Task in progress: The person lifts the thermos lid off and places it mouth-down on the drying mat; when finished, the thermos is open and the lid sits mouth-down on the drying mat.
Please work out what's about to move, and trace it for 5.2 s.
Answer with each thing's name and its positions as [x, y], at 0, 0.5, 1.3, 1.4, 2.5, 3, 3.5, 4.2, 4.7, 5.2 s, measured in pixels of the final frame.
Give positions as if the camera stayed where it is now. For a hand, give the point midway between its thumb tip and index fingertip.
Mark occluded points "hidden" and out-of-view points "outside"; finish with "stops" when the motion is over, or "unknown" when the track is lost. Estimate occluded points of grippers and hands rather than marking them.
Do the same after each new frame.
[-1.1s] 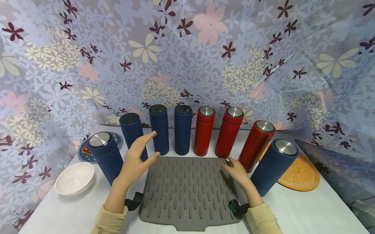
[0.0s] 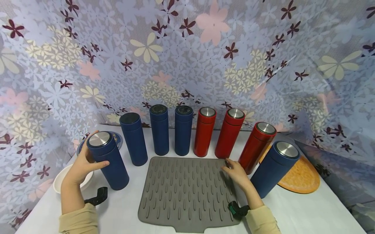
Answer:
blue thermos body: [112, 165] [112, 165] [121, 157] [130, 156] [154, 150] [159, 154] [159, 158] [160, 160] stops
blue thermos lid with steel top: [101, 141] [101, 142] [115, 135] [129, 136] [172, 139] [188, 148] [193, 154] [197, 158] stops
left hand: [111, 146] [117, 157] [130, 150] [138, 148] [169, 146] [179, 152] [182, 155] [185, 158] stops
right hand: [228, 163] [228, 163] [228, 163] [228, 163] [227, 155] [219, 142] [210, 143] [198, 149] [199, 150] [198, 152]

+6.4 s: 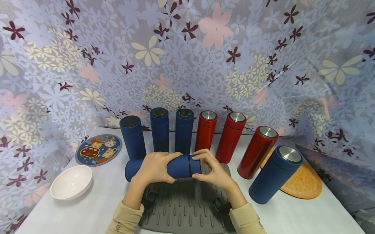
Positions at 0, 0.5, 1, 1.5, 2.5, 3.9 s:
right hand: [198, 166] [200, 155] [200, 158] [200, 159] stops

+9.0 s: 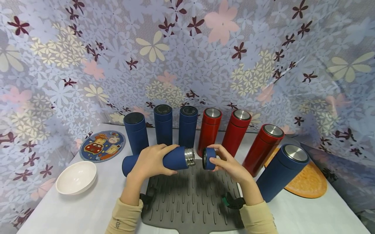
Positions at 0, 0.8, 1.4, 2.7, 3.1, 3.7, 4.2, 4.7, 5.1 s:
blue thermos body: [158, 162] [137, 153] [119, 158] [121, 163] stops
blue thermos lid with steel top: [209, 159] [208, 159] [207, 160] [198, 159] [185, 156] [168, 159] [163, 161] [159, 165] [160, 165]
left hand: [183, 158] [153, 144] [123, 145] [126, 149] stops
right hand: [213, 152] [212, 153] [211, 154] [200, 154] [187, 153] [171, 157] [166, 160] [164, 164] [164, 164]

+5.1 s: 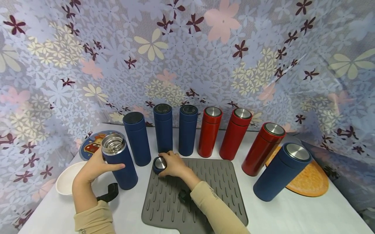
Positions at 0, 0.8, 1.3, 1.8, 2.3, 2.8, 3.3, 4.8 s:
left hand: [126, 150] [126, 150] [125, 150] [125, 151] [125, 150] [125, 151] [124, 150] [159, 128]
right hand: [164, 164] [178, 156] [194, 153] [210, 152] [224, 153] [227, 156] [228, 159] unknown

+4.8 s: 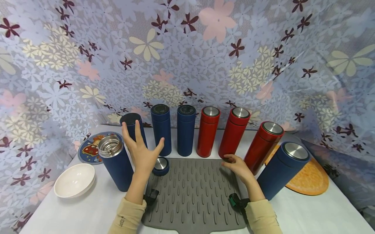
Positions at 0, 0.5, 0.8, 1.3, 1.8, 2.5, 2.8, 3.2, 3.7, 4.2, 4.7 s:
blue thermos with black top: [135, 134] [135, 134] [135, 137] [135, 138] [138, 135] [156, 137] [162, 142] [166, 145] [168, 149] [168, 153] [169, 154]
left hand: [156, 129] [146, 126] [141, 128] [140, 131] [144, 129] [162, 133] [170, 138] [176, 142] [184, 147] [189, 154] [189, 154]

